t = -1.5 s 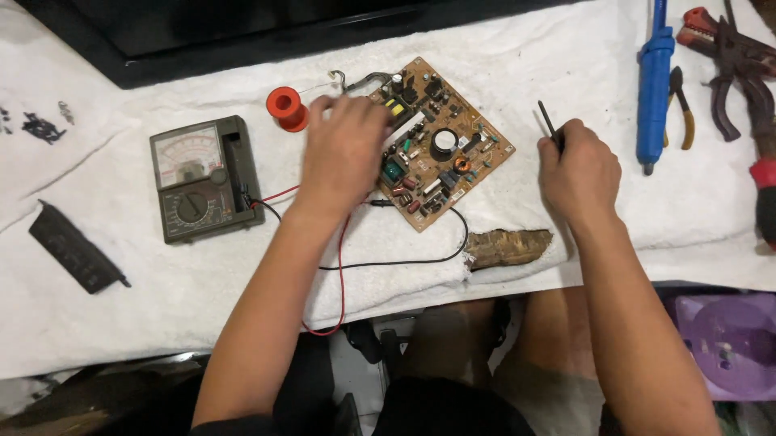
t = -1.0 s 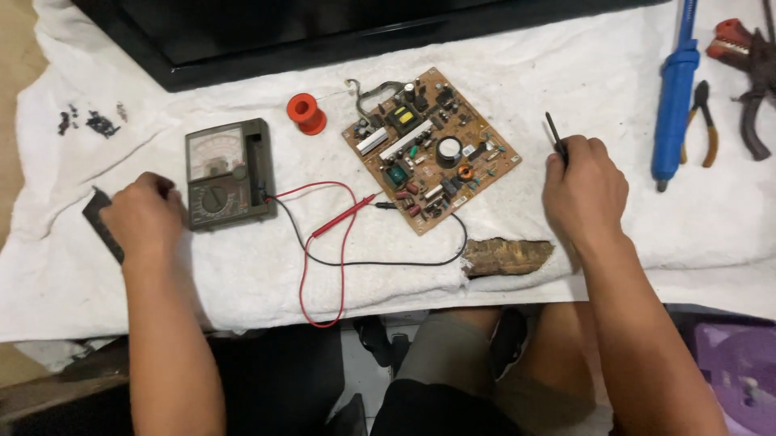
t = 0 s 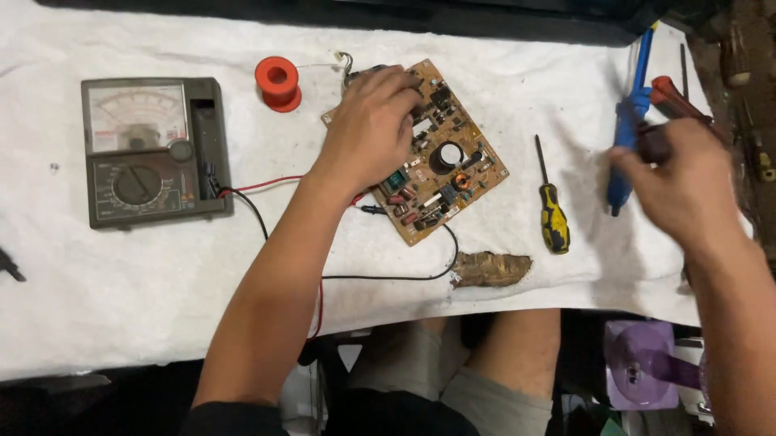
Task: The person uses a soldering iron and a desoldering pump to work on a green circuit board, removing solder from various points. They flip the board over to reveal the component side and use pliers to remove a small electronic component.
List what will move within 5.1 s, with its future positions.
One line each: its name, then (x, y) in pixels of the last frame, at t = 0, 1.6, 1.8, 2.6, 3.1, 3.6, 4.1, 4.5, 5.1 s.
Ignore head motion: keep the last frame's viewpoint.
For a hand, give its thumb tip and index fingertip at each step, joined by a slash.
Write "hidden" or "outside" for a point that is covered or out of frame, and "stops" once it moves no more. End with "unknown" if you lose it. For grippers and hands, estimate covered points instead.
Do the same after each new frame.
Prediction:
long-nose pliers with dark handles: (655, 143) (447, 159) (450, 160) (551, 177) (590, 154) (617, 165) stops
small black transistor: hidden hidden hidden (494, 113) (472, 99) (511, 28) (520, 29) (519, 41) (530, 49)
left hand: (400, 119)/(420, 105) (401, 120)/(407, 112) (404, 116)/(408, 108) (479, 131)/(486, 96) (461, 107)/(462, 121) (499, 41)/(510, 61) (503, 53)/(515, 72) (507, 66)/(519, 82) (514, 72)/(522, 81)
right hand: (619, 148)/(650, 156) (480, 169)/(488, 166) (486, 169)/(493, 164) (551, 205)/(541, 206) (575, 174)/(576, 167) (567, 24)/outside (539, 21)/(538, 1) (537, 33)/(528, 18) (548, 44)/(541, 22)

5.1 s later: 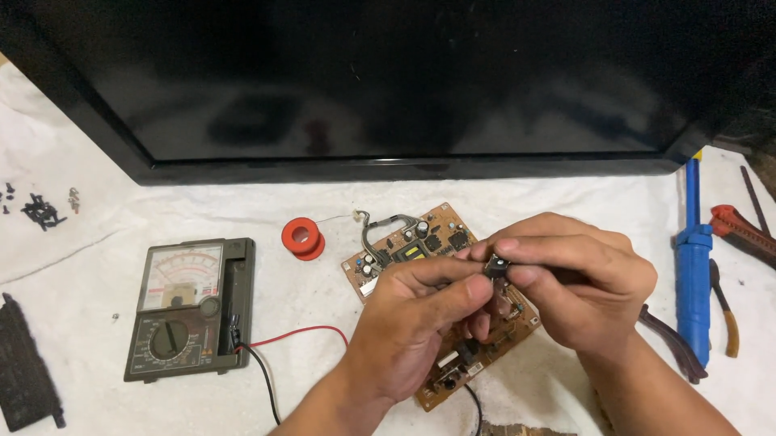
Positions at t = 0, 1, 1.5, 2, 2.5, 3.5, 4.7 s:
small black transistor: (497, 265) (490, 254) (487, 257) (487, 258) (489, 264) (488, 257) (492, 236)
left hand: (485, 284)/(498, 287) (477, 271)/(492, 282) (475, 276)/(485, 275) (481, 273)/(491, 269) (480, 277)/(489, 279) (477, 271)/(487, 276) (467, 251)/(473, 248)
right hand: (510, 268)/(501, 247) (501, 253)/(493, 232) (513, 266)/(496, 234) (509, 253)/(496, 237) (509, 260)/(504, 247) (500, 257)/(504, 233) (503, 247)/(497, 205)

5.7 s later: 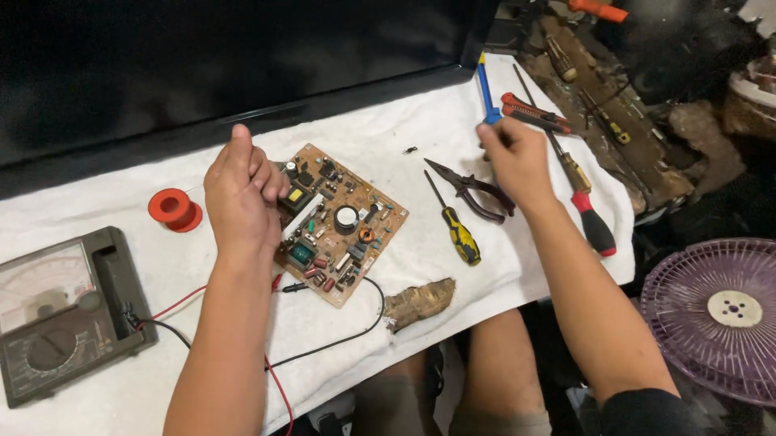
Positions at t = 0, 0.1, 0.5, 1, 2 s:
small black transistor: (411, 150) (411, 150) (418, 149) (367, 170) hidden
left hand: (236, 126)/(252, 174) (241, 126)/(259, 179) (271, 132)/(278, 138) (361, 170)/(367, 166) (344, 171)/(358, 142)
right hand: (479, 129)/(481, 141) (447, 148)/(447, 132) (413, 159)/(425, 150) (369, 187)/(365, 153) (478, 203)/(483, 194)

